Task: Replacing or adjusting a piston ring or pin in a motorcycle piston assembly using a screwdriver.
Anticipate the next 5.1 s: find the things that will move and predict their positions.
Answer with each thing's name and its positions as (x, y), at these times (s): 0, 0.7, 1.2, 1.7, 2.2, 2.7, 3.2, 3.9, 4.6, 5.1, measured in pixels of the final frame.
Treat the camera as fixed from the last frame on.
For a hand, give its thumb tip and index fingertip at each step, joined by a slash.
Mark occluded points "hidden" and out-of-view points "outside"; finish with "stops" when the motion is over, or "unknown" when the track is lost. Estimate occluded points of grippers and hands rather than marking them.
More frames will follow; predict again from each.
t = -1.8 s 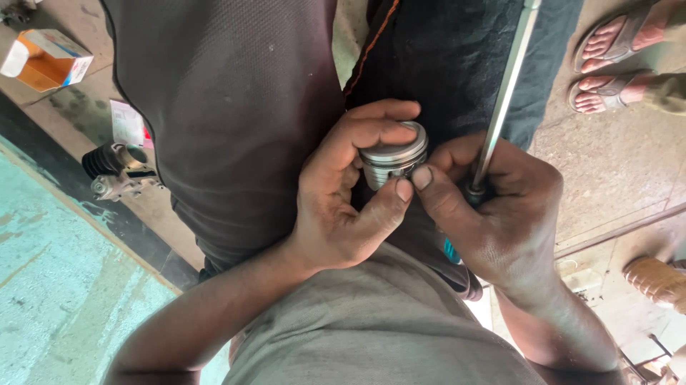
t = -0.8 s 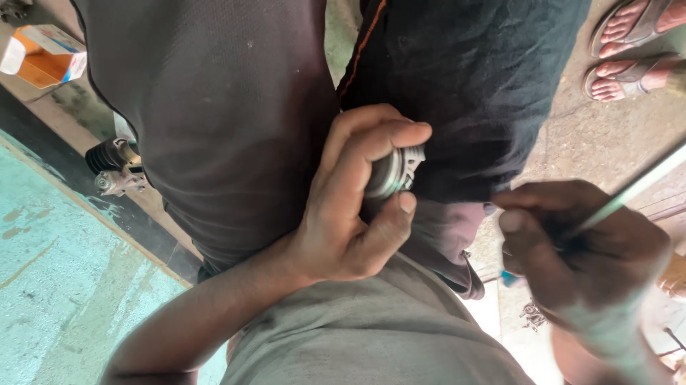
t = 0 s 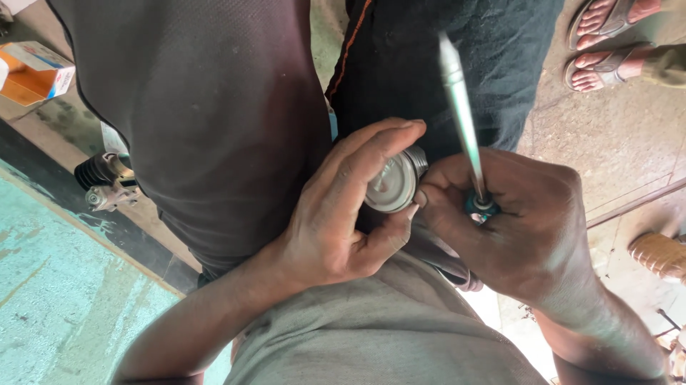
silver piston: (394, 180) (373, 177) (362, 170) (359, 169) (353, 162) (346, 158) (335, 152) (328, 154) (343, 162) (351, 159)
large teal-handled screwdriver: (476, 180) (495, 210) (466, 162) (461, 157) (464, 237) (432, 252) (424, 242) (432, 234) (466, 223) (506, 179)
left hand: (409, 201)/(403, 132) (384, 190)/(385, 146) (372, 186)/(365, 146) (372, 179)/(364, 144) (369, 175)/(357, 142) (362, 174)/(345, 141) (351, 167)/(335, 136) (343, 170)/(328, 140) (353, 179)/(342, 145) (360, 179)/(351, 149)
right hand: (430, 196)/(435, 191) (452, 224)/(451, 198) (392, 179)/(409, 147) (402, 180)/(417, 134) (496, 270)/(492, 232) (459, 278)/(441, 244) (453, 265)/(427, 232) (470, 255)/(457, 224) (498, 242)/(466, 213) (521, 193)/(506, 162)

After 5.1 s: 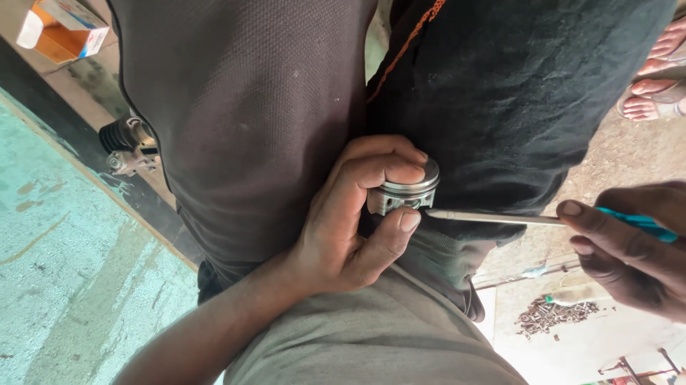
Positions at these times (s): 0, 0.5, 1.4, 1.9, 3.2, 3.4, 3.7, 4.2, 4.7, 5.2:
silver piston: (406, 188) (396, 190) (384, 189) (397, 188) (432, 219) (433, 220) (448, 228) (581, 268) (550, 234) (498, 231)
large teal-handled screwdriver: (557, 221) (536, 211) (504, 226) (527, 239) (561, 267) (555, 261) (552, 252) (682, 273) (601, 242) (588, 279)
left hand: (412, 211)/(408, 178) (402, 216)/(397, 185) (393, 209)/(381, 179) (410, 215)/(393, 176) (451, 236)/(447, 230) (449, 232)/(451, 235) (471, 242)/(480, 251) (635, 329)/outside (551, 270)/outside (511, 303)/(500, 164)
right hand: (571, 239)/(563, 205) (556, 239)/(539, 202) (509, 235)/(513, 212) (545, 255)/(532, 228) (456, 243)/(471, 237) (458, 240)/(471, 236) (467, 241)/(478, 240) (610, 234)/(554, 204) (581, 202)/(534, 180) (543, 255)/(481, 234)

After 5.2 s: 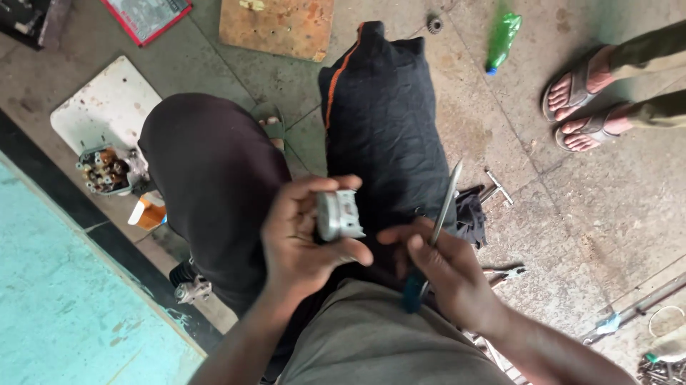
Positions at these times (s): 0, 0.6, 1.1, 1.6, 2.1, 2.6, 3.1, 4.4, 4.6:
silver piston: (339, 215) (330, 209) (359, 200) (375, 211) (381, 207) (382, 194) (379, 195) (388, 198) (390, 198)
large teal-handled screwdriver: (434, 235) (410, 234) (370, 234) stops
small wire circlip: hidden (426, 209) hidden hidden hidden hidden (399, 204) (403, 209) (408, 212)
left hand: (362, 254)/(330, 183) (345, 250)/(322, 183) (371, 244)/(348, 171) (401, 254)/(375, 191) (411, 229)/(385, 181) (400, 213)/(375, 163) (401, 212)/(374, 172) (403, 207)/(384, 178) (402, 203)/(386, 181)
right hand: (419, 234)/(388, 237) (398, 256)/(411, 249) (428, 218)/(434, 212) (426, 220)/(426, 212) (418, 214)/(417, 202) (437, 204)/(438, 187) (413, 209)/(411, 191) (414, 207)/(416, 209) (416, 211)/(421, 214)

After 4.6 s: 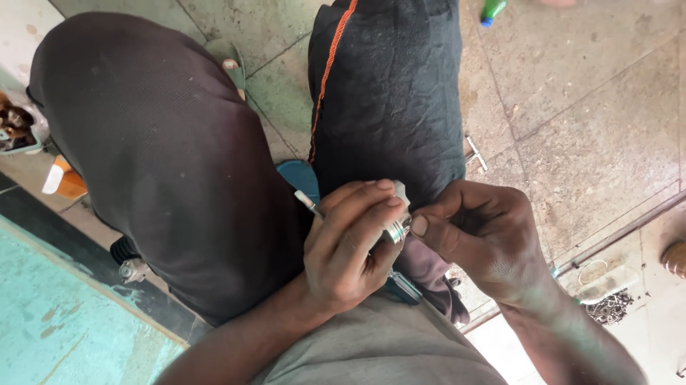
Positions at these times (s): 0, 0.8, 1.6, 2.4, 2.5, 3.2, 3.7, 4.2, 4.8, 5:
silver piston: (396, 217) (392, 216) (389, 215) (392, 217) (394, 218) (385, 210) (373, 199) (377, 211) (364, 213) (363, 215)
left hand: (407, 220)/(394, 198) (405, 220)/(390, 194) (407, 226)/(388, 194) (400, 219)/(391, 197) (398, 218)/(393, 199) (410, 225)/(390, 196) (396, 220)/(364, 178) (396, 232)/(365, 190) (385, 236)/(356, 188) (385, 237)/(358, 190)
right hand: (422, 225)/(426, 229) (418, 223)/(419, 214) (412, 226)/(417, 206) (426, 230)/(424, 234) (425, 228)/(420, 229) (413, 221)/(419, 216) (497, 297)/(494, 309) (422, 254)/(432, 269) (458, 148)/(459, 157) (494, 132)/(490, 139)

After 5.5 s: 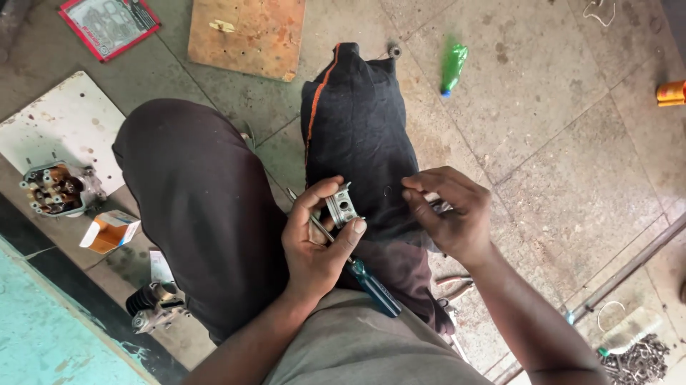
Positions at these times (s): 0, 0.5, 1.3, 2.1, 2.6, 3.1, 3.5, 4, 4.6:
silver piston: (341, 206) (345, 206) (349, 209) (351, 205) (349, 204) (351, 207) (351, 207) (345, 204) (326, 207)
small wire circlip: (392, 194) (381, 200) (363, 212) (364, 208) (364, 205) (363, 210) (362, 213) (353, 205) (328, 210)
left hand: (361, 224)/(336, 187) (362, 226)/(341, 186) (369, 222)/(353, 191) (369, 223)/(351, 186) (367, 223)/(347, 187) (367, 221)/(350, 192) (367, 220)/(351, 192) (359, 222)/(340, 187) (339, 228)/(311, 175)
right hand: (403, 196)/(405, 187) (400, 193)/(391, 181) (372, 219)/(367, 204) (369, 215)/(366, 200) (372, 211)/(374, 197) (370, 210)/(377, 211) (366, 211)/(375, 211) (368, 222)/(363, 202) (344, 229)/(337, 210)

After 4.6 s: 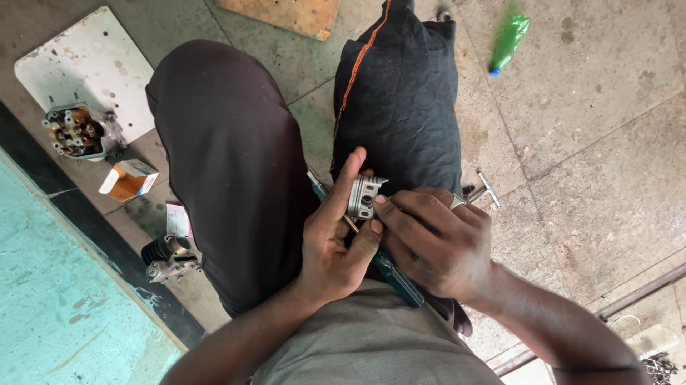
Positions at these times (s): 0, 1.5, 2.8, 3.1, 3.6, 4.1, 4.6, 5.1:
silver piston: (366, 197) (337, 204) (353, 196) (340, 190) stops
small green-handled screwdriver: hidden outside (474, 221) (455, 234) (405, 231) (385, 244) (380, 240) (381, 240)
left hand: (376, 220)/(353, 159) (339, 219)/(308, 170) (364, 211)/(323, 170) (353, 202)/(315, 163) (345, 195)/(341, 164) (342, 197)/(334, 182) stops
right hand: (381, 222)/(379, 202) (388, 72)/(382, 56) (500, 234)/(474, 215) (462, 255)/(456, 222) (413, 243)/(410, 201) (396, 249)/(387, 226) (387, 243)/(381, 217) (389, 242)/(382, 220)

